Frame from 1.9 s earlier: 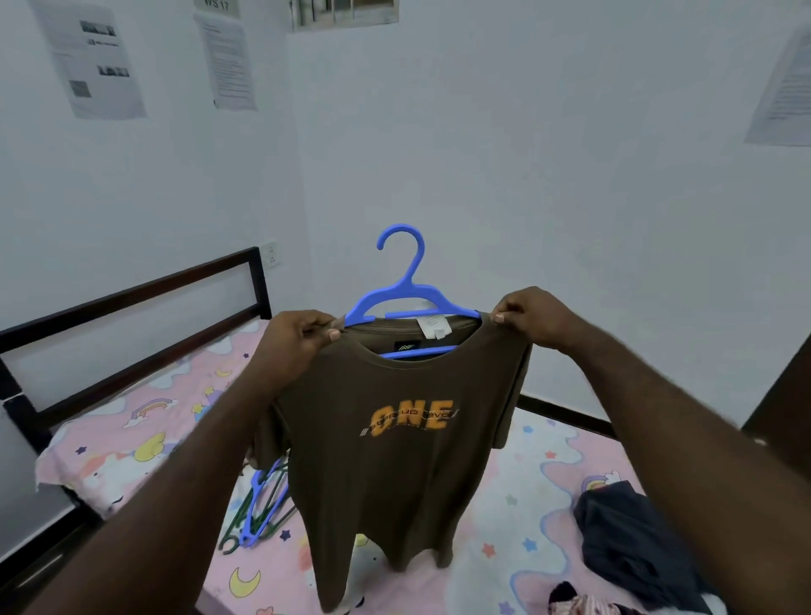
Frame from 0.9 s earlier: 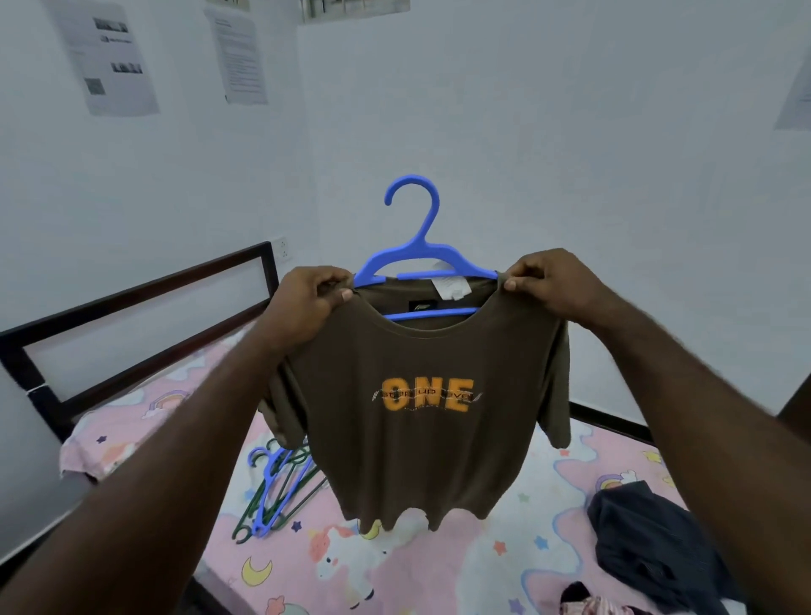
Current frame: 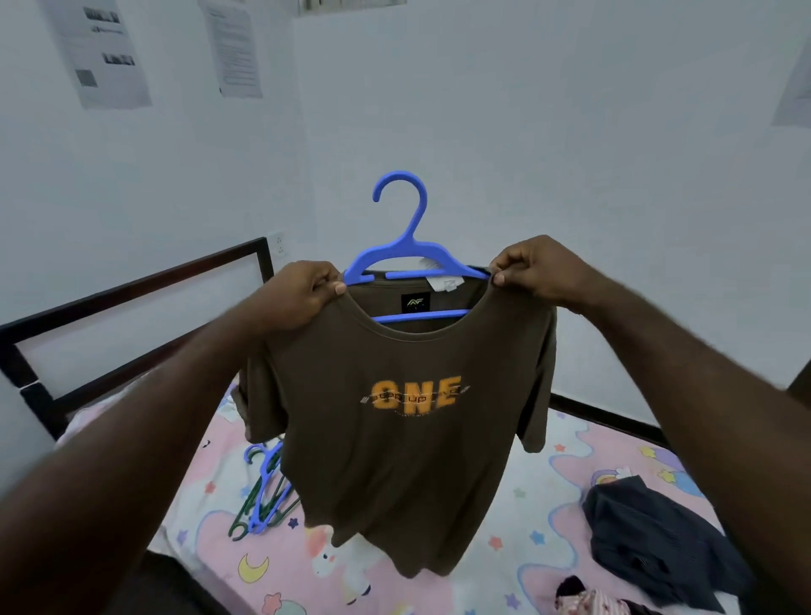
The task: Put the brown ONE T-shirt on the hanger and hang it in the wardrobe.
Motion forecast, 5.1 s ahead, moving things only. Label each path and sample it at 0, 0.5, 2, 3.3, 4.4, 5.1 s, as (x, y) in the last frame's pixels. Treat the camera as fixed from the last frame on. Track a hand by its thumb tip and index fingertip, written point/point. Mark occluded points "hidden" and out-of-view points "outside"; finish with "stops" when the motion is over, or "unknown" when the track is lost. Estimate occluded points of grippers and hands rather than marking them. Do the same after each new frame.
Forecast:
brown ONE T-shirt: (403, 412) (410, 391) (426, 383) (448, 613) (460, 558) outside
blue plastic hanger: (407, 246) (394, 229) (411, 193) (436, 492) (452, 481) (292, 428)
left hand: (341, 282)/(338, 294) (329, 266)/(326, 278) (320, 251)/(318, 254) (362, 536)/(360, 543) (360, 537)/(365, 529) (79, 607)/(114, 552)
right hand: (497, 281)/(488, 279) (526, 274)/(523, 266) (506, 242)/(504, 239) (513, 524)/(510, 532) (551, 517)/(543, 522) (485, 465)/(463, 455)

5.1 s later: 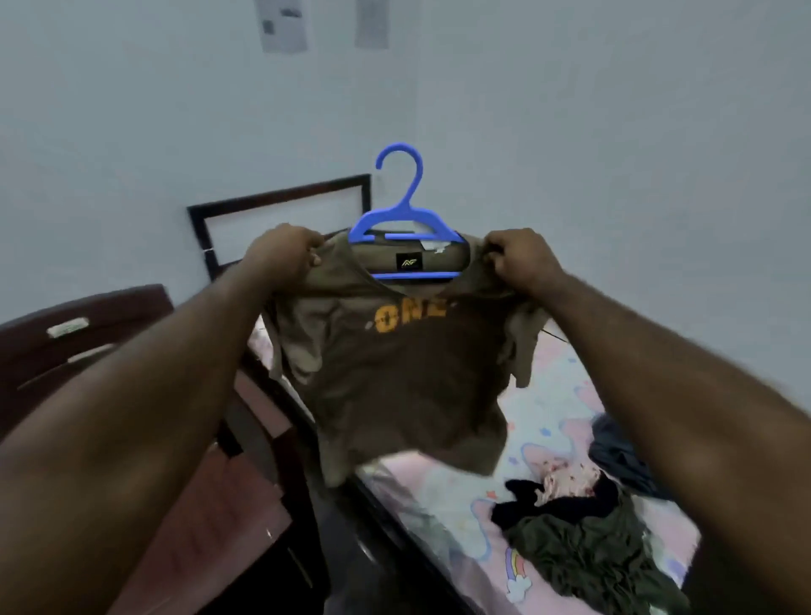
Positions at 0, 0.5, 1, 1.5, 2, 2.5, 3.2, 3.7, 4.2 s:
brown ONE T-shirt: (405, 349) (314, 418) (72, 532) outside hidden hidden hidden hidden hidden
blue plastic hanger: (403, 212) (250, 244) outside hidden hidden hidden hidden hidden hidden
left hand: (314, 258)/(322, 250) (129, 321)/(160, 297) outside unknown
right hand: (493, 259)/(483, 256) (352, 270)/(346, 273) (76, 288)/(59, 301) outside unknown

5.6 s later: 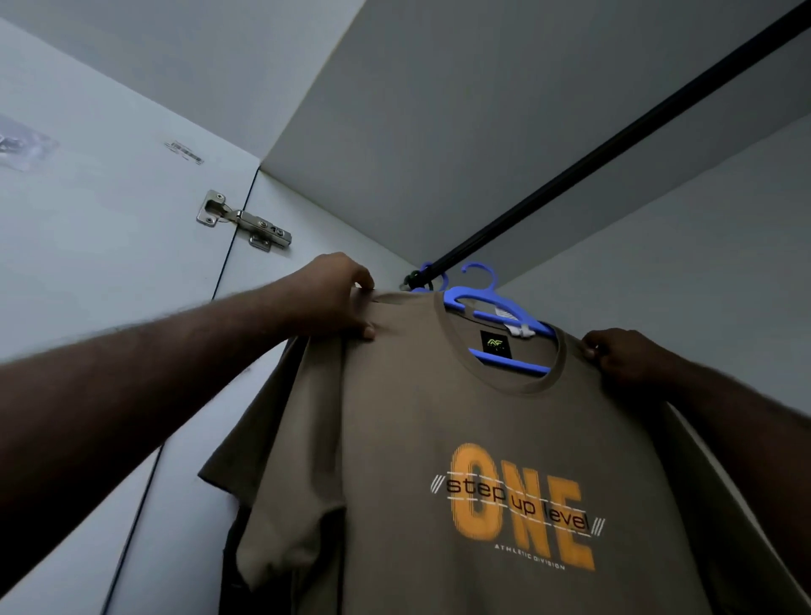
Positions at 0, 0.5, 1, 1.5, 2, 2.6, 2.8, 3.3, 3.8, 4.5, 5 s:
brown ONE T-shirt: (501, 482) (475, 466) (475, 456) (461, 460) (463, 462) (459, 471) (461, 488) (463, 527) (458, 540) (520, 543) (516, 555)
blue plastic hanger: (489, 295) (479, 289) (477, 272) (465, 280) (462, 285) (443, 287) stops
left hand: (378, 329)/(372, 281) (376, 298)/(358, 279) (378, 280)/(358, 262) (356, 280)/(340, 270) (384, 255)/(363, 274) (382, 274)/(349, 276) (382, 312)/(346, 316) (252, 307)/(232, 328) (229, 308)/(196, 302) (434, 518)/(396, 438) (330, 530)/(346, 501)
right hand: (592, 349)/(583, 357) (549, 343)/(550, 350) (540, 327)/(543, 328) (531, 338)/(531, 342) (497, 313)/(493, 305) (429, 308)/(429, 311) (414, 322)/(409, 309) (330, 384)/(320, 333) (315, 402)/(318, 392) (436, 327)/(426, 331) (465, 317)/(463, 332)

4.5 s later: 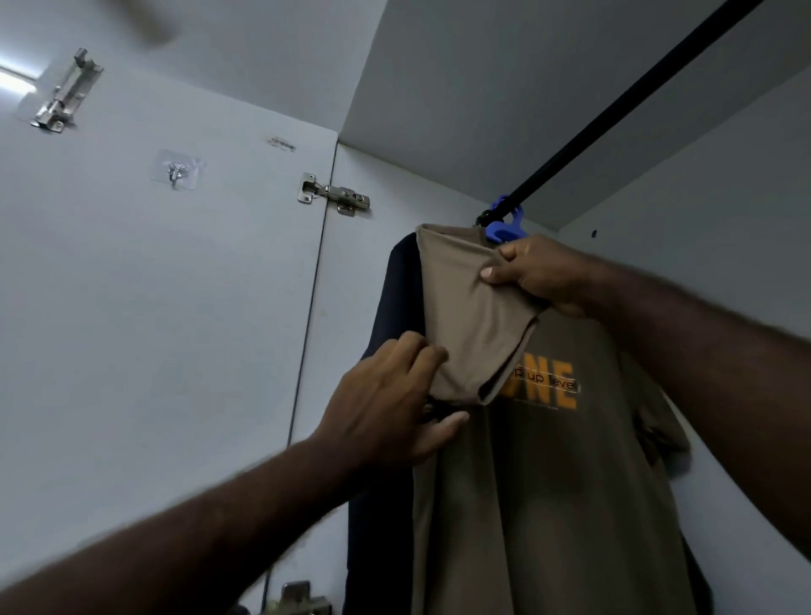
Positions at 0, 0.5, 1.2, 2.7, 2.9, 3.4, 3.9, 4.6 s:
brown ONE T-shirt: (539, 437) (537, 446) (515, 446) (517, 447) (524, 441) (515, 418) (513, 408) (513, 399)
left hand: (464, 414)/(440, 362) (404, 421)/(411, 402) (385, 414)/(374, 417) (491, 392)/(478, 332) (552, 384)/(539, 338) (629, 391)/(633, 360) (632, 369)/(624, 374) (642, 367)/(643, 374)
right hand: (481, 274)/(474, 278) (502, 265)/(504, 277) (486, 330)/(487, 340) (511, 386)/(515, 373) (601, 372)/(608, 374) (665, 394)/(691, 418) (614, 406)/(614, 408) (656, 382)/(660, 394)

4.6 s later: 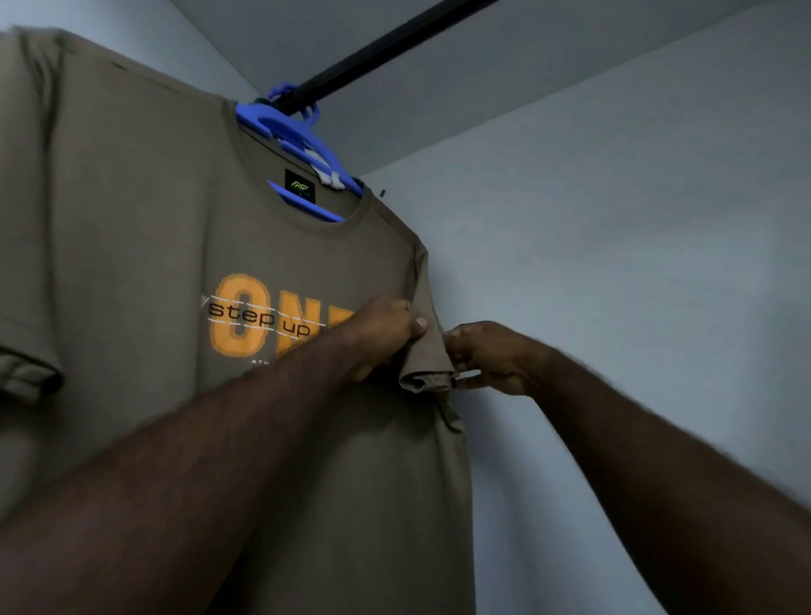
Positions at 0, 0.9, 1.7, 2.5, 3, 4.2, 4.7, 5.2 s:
brown ONE T-shirt: (266, 361) (295, 369) (267, 407) (252, 426) (270, 491) (260, 571) (280, 584) outside
left hand: (426, 320)/(424, 330) (499, 221)/(465, 264) (370, 283)/(379, 281) (345, 356)/(356, 327) (324, 445)/(328, 407) unknown
right hand: (434, 339)/(435, 353) (517, 270)/(503, 274) (450, 408)/(436, 394) (433, 394)/(441, 406) (434, 480)/(435, 476) (503, 578)/(505, 546) (519, 595)/(517, 607) outside

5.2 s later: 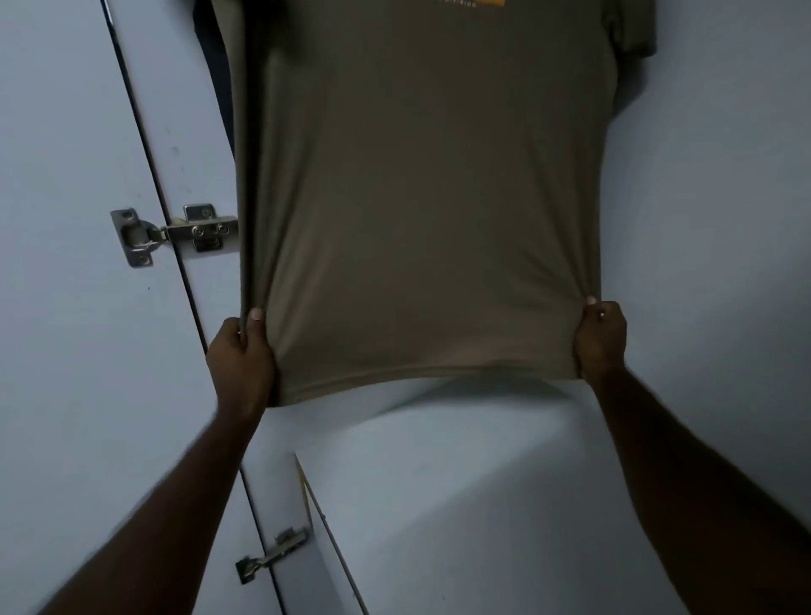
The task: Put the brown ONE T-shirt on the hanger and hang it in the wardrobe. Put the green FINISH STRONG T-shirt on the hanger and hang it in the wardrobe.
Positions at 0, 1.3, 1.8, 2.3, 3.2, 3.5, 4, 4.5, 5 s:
brown ONE T-shirt: (424, 165) (395, 269) (395, 269) (395, 269) hidden hidden hidden hidden hidden
left hand: (255, 312)/(256, 348) (388, 434)/(379, 448) outside/(479, 540) outside unknown
right hand: (594, 299)/(584, 313) (578, 433)/(591, 443) outside unknown

